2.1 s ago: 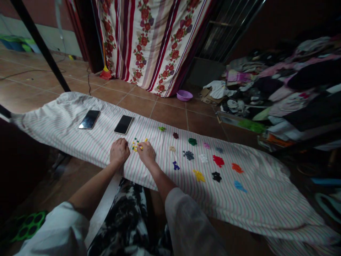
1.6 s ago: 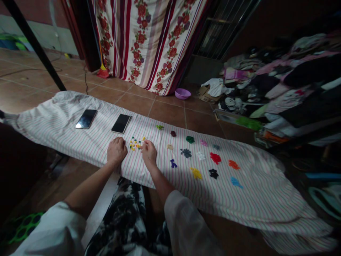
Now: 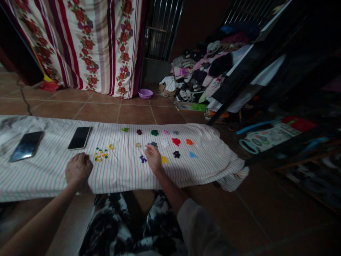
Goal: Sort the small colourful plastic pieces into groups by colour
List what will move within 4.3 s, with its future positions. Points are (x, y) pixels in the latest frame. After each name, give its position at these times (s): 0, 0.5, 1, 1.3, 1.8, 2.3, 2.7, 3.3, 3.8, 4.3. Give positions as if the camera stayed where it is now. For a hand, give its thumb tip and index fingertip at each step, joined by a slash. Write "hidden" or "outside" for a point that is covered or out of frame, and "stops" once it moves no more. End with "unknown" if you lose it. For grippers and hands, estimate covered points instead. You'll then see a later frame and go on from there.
small white plastic piece: (146, 147) (169, 145) (167, 145) hidden hidden hidden hidden hidden hidden hidden
small orange plastic piece: hidden hidden hidden hidden hidden hidden (105, 153) (106, 152) (107, 149) (110, 147)
right hand: (146, 150)/(145, 147) (171, 146)/(169, 144) (170, 145)/(168, 144) (171, 145)/(168, 144) (128, 153)/(123, 152) (106, 157)/(101, 155) (106, 153)/(104, 152) (106, 152)/(105, 152) (108, 150)/(107, 149) (111, 150)/(110, 147)

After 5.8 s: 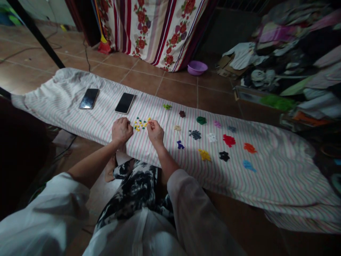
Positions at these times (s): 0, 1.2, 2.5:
small orange plastic piece: (149, 123) (149, 123) (157, 120)
right hand: (149, 124)/(148, 122) (151, 122)/(149, 122) (157, 120)/(156, 119)

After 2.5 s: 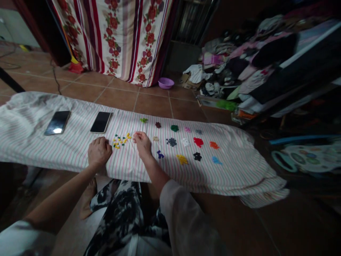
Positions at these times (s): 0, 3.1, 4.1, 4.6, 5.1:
small orange plastic piece: (135, 134) (221, 146) hidden hidden hidden
right hand: (135, 134)/(134, 133) (224, 143)/(223, 140) (120, 148)/(117, 144) (119, 146)/(118, 145) (123, 142)/(123, 141)

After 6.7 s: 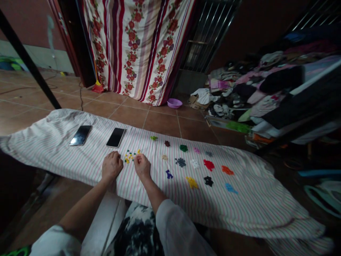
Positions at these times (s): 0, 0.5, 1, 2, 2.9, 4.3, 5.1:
small white plastic piece: (135, 157) (136, 159) (136, 159) (136, 157) (137, 158) hidden (198, 163)

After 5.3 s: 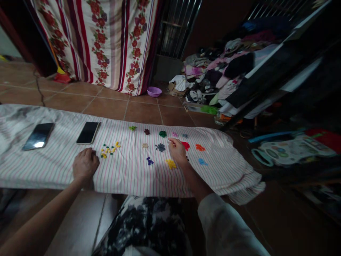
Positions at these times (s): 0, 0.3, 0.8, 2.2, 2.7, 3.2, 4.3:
small yellow plastic piece: hidden hidden (116, 142) (123, 146) (157, 152) (170, 159) (169, 158)
right hand: (171, 143)/(167, 140) (142, 146)/(136, 144) (120, 144)/(116, 140) (126, 148)/(124, 146) (158, 154)/(156, 151) (173, 161)/(168, 158) (168, 161)/(167, 156)

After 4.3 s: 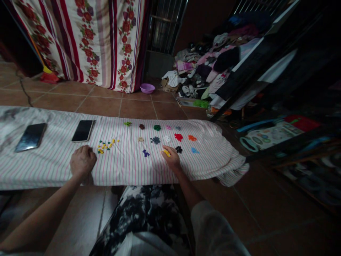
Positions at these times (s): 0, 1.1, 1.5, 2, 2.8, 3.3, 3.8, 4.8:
small yellow plastic piece: (119, 140) (119, 139) (118, 143) (116, 147) (163, 152) (164, 154) hidden hidden
right hand: (164, 152)/(163, 148) (119, 141)/(118, 140) (120, 146)/(117, 145) (118, 150)/(115, 150) (165, 156)/(163, 154) (164, 156)/(162, 151) (159, 155)/(157, 150) (115, 141)/(112, 139)

